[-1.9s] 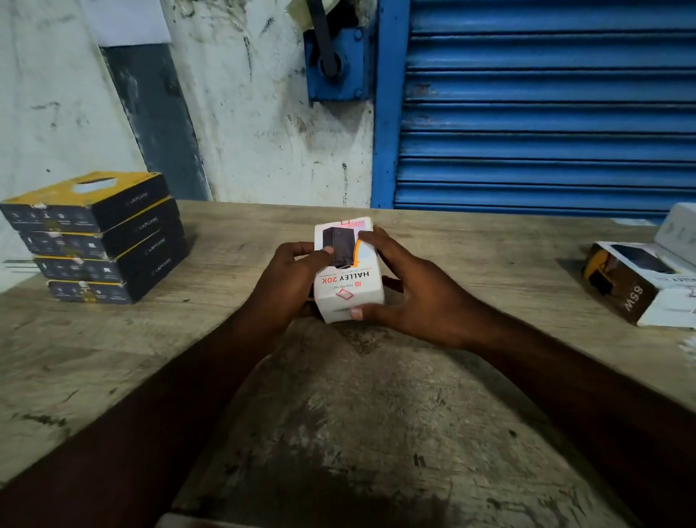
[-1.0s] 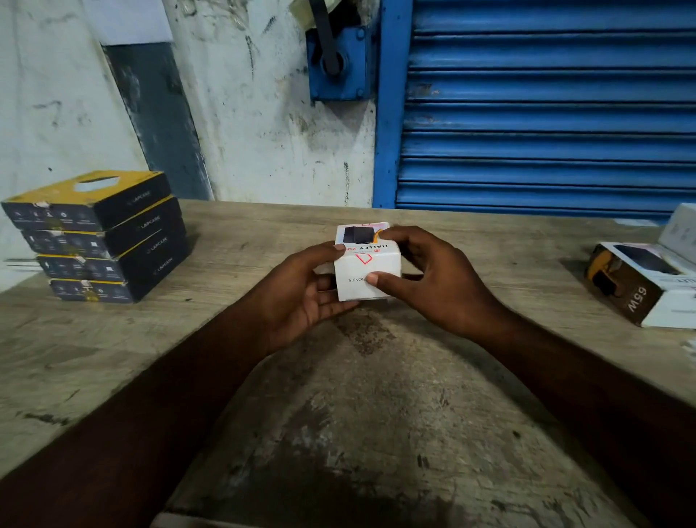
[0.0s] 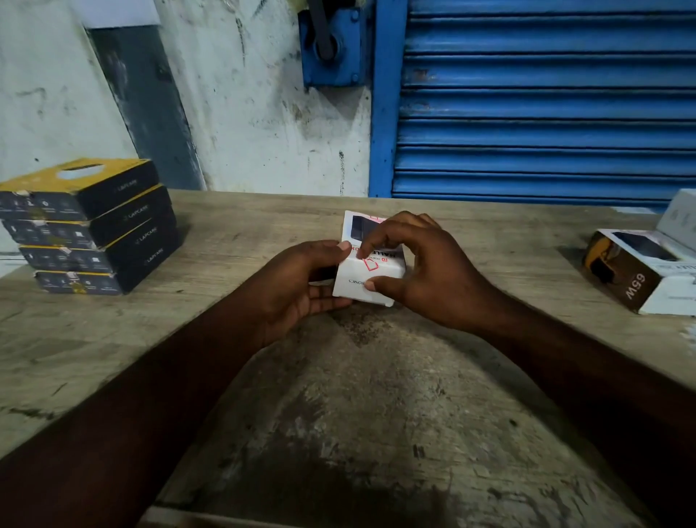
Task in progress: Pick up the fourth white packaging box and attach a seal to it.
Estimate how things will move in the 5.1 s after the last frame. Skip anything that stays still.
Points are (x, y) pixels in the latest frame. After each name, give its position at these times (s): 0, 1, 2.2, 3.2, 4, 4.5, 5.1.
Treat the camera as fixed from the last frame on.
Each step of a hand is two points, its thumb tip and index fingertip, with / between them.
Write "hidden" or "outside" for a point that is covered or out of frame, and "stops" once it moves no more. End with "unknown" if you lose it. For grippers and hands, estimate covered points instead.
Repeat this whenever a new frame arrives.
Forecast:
right hand: (367, 287)/(360, 252) (364, 287)/(362, 258) (369, 284)/(375, 256) (369, 260)/(362, 253) (385, 251)/(379, 255) (375, 261)/(366, 256) (379, 264)/(375, 264)

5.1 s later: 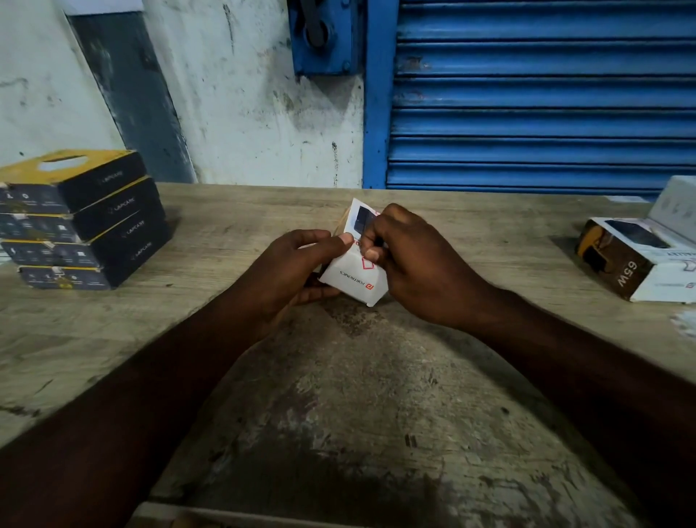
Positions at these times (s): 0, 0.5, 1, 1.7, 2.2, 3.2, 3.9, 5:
white Halley 20K packaging box: (357, 253) (359, 255) (357, 248) (356, 244) (354, 242) (356, 255) (354, 248) (352, 237)
small red-bordered seal sticker: (369, 261) (370, 258) (364, 257) (366, 258) (359, 249) (356, 251) (356, 246) hidden
left hand: (347, 235)/(341, 239) (347, 234)/(352, 245) (344, 233)/(349, 244) (343, 233)/(328, 229) (337, 228)/(343, 240) (340, 232)/(352, 238) (343, 234)/(352, 235) (334, 227)/(346, 230)
right hand: (371, 254)/(367, 254) (380, 256)/(370, 251) (370, 238)/(367, 240) (362, 253)/(367, 254) (372, 227)/(369, 223) (358, 251)/(357, 244) (358, 248)/(358, 239) (359, 255)/(358, 240)

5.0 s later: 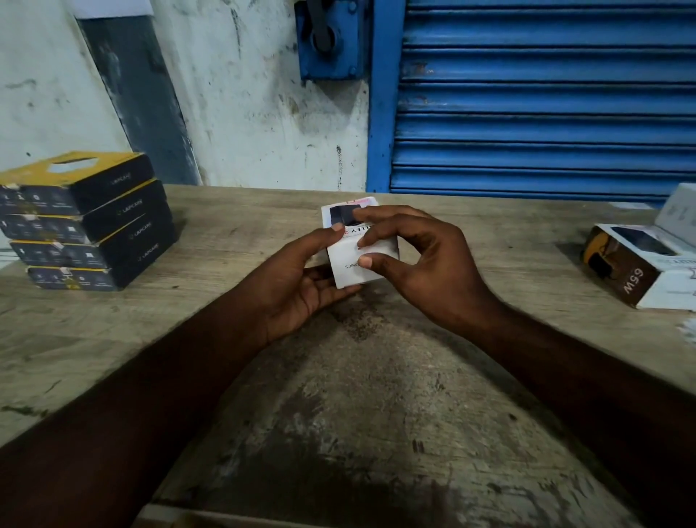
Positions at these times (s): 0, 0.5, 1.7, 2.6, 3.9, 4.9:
right hand: (365, 259)/(365, 244) (371, 236)/(370, 227) (363, 254)/(362, 234) (365, 253)/(363, 240) (366, 251)/(367, 240) (368, 247)/(364, 233)

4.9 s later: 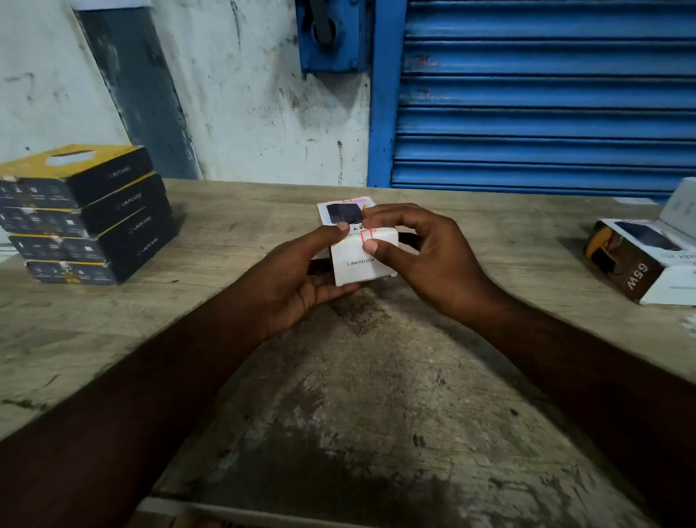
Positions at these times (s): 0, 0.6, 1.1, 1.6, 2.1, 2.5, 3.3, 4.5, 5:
white Halley 20K packaging box: (358, 240) (358, 238) (356, 231) (357, 235) (356, 236) (355, 233) (354, 217) (356, 198) (356, 199)
small red-bordered seal sticker: (367, 234) (367, 234) (367, 230) (366, 234) (364, 235) (365, 233) (369, 232) (383, 237) (378, 241)
left hand: (346, 227)/(354, 228) (345, 227)/(356, 229) (342, 223)/(361, 229) (335, 224)/(360, 234) (337, 224)/(358, 235) (337, 222)/(356, 231) (345, 224)/(329, 211) (363, 236)/(322, 189) (354, 233)/(322, 188)
right hand: (369, 241)/(365, 226) (371, 237)/(368, 223) (372, 236)/(367, 220) (367, 238)/(366, 227) (372, 237)/(365, 223) (372, 237)/(365, 222) (370, 240)/(368, 218) (383, 229)/(388, 203) (371, 232)/(386, 208)

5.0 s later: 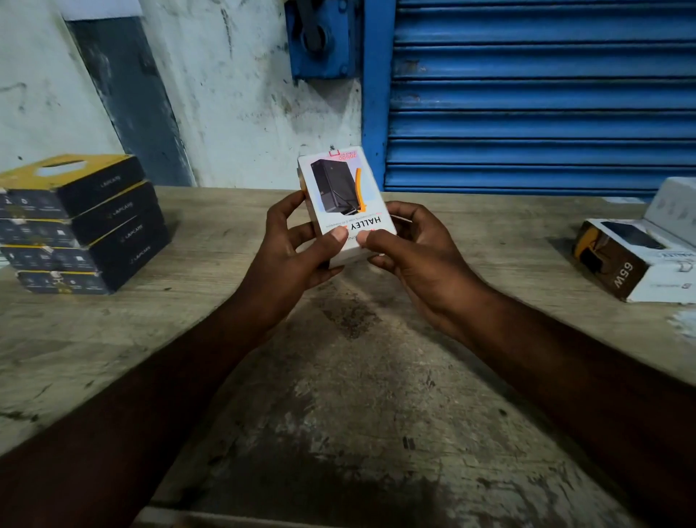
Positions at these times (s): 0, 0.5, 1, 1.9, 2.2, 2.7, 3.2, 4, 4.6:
white Halley 20K packaging box: (345, 205) (347, 204) (341, 205) (349, 210) (349, 211) (343, 211) (347, 215) (337, 224) (344, 233)
small red-bordered seal sticker: (368, 245) (364, 249) (349, 245) (353, 255) (354, 256) (347, 256) (355, 252) (341, 238) (348, 238)
left hand: (343, 238)/(312, 195) (339, 239)/(312, 196) (336, 234)/(318, 197) (321, 240)/(325, 200) (326, 241)/(327, 199) (338, 248)/(328, 195) (334, 241)/(337, 204) (345, 242)/(334, 218) (343, 243)/(335, 211)
right hand: (361, 237)/(375, 212) (360, 237)/(378, 215) (361, 238)/(374, 219) (350, 251)/(375, 229) (361, 247)/(374, 231) (356, 255)/(371, 231) (364, 245)/(369, 233) (359, 245)/(346, 226) (362, 241)/(355, 237)

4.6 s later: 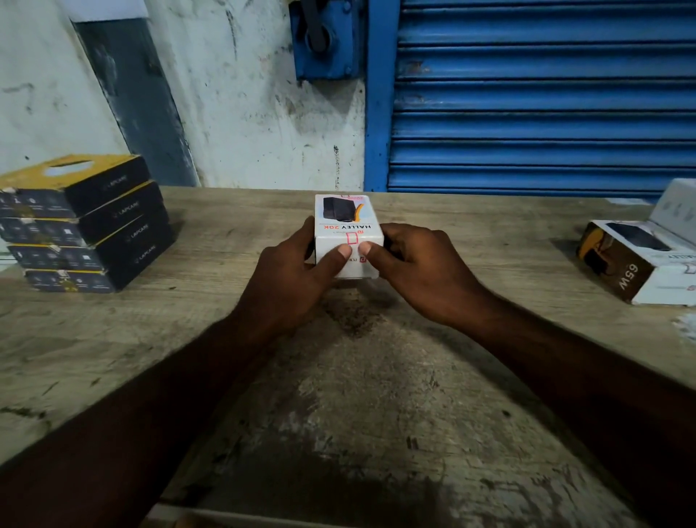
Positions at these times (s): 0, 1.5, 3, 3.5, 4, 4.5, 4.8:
white Halley 20K packaging box: (348, 233) (397, 223) (636, 222) (637, 221) (643, 221) (668, 214) (668, 214)
small red-bordered seal sticker: (352, 238) (411, 228) outside outside outside hidden hidden
left hand: (348, 243)/(339, 211) (400, 230)/(383, 216) outside/(669, 213) outside/(668, 208) outside/(669, 207) (543, 243)/(515, 215) (369, 257)/(351, 228)
right hand: (366, 241)/(359, 237) (423, 233)/(421, 225) outside outside outside (613, 226)/(615, 203) (420, 228)/(425, 210)

